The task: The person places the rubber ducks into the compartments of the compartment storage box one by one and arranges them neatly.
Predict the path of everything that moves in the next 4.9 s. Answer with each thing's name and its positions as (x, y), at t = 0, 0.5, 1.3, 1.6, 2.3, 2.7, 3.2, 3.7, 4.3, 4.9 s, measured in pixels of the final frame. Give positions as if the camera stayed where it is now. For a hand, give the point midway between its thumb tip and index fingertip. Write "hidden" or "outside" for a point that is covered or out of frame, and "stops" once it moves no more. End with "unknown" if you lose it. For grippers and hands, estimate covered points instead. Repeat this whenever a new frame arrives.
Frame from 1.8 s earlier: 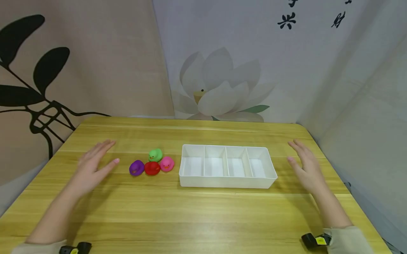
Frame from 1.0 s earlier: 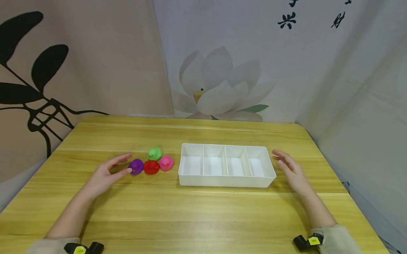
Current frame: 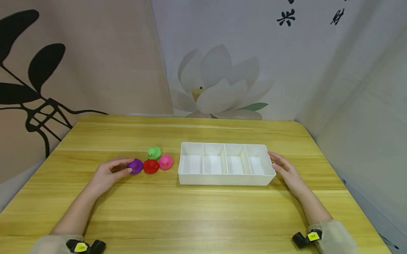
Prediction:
purple rubber duck: (135, 167) (135, 167) (149, 165) (159, 165) (186, 166) (202, 163) (220, 158) (237, 157) (251, 157) (256, 156)
left hand: (130, 165) (130, 164) (145, 162) (155, 163) (183, 164) (199, 161) (219, 157) (235, 156) (250, 155) (255, 153)

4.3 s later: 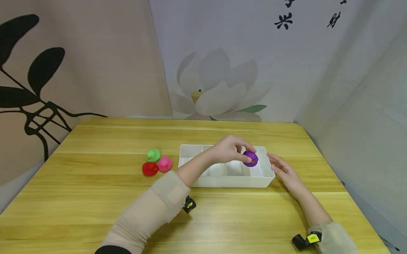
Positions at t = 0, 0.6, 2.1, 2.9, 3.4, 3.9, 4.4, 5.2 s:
purple rubber duck: (250, 159) (256, 157) (255, 164) stops
left hand: (249, 157) (255, 155) (255, 163) (254, 165) (255, 163) (251, 156) (242, 158) (201, 158)

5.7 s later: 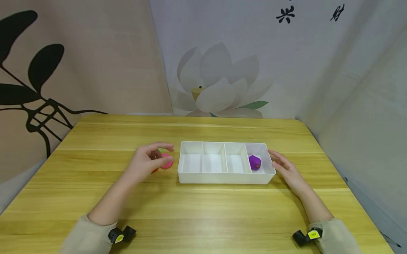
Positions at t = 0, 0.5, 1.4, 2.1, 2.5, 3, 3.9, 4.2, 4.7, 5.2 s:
green rubber duck: (154, 153) (154, 153) (154, 153) (154, 152) (154, 148) (161, 146) (188, 150) (198, 151) (215, 153) (229, 154)
left hand: (170, 153) (151, 150) (148, 150) (150, 149) (150, 146) (158, 144) (184, 149) (194, 152) (212, 152) (227, 153)

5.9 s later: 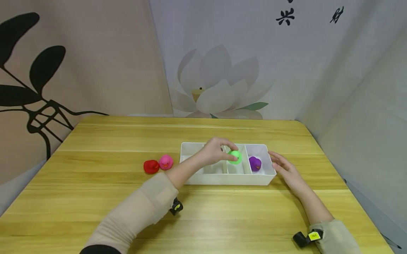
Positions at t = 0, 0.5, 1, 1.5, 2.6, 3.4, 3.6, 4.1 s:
left hand: (234, 155) (235, 159) (235, 162) (234, 163) (228, 152) (202, 149) (192, 149) (169, 149)

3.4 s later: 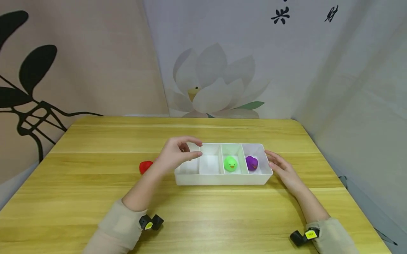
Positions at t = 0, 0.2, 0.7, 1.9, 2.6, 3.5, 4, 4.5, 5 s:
red rubber duck: (146, 167) (146, 167) (146, 167) (146, 167) (147, 168) (150, 164) (160, 159) (178, 156) (194, 154)
left hand: (198, 150) (188, 149) (165, 150) (144, 162) (147, 165) (148, 161) (157, 156) (174, 153) (190, 150)

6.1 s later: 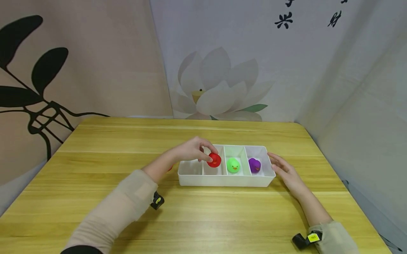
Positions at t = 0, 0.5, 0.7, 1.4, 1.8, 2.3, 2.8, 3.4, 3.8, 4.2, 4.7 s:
left hand: (210, 157) (210, 160) (210, 161) (210, 163) (210, 162) (209, 155) (197, 155) (178, 155) (166, 155) (162, 155) (162, 159)

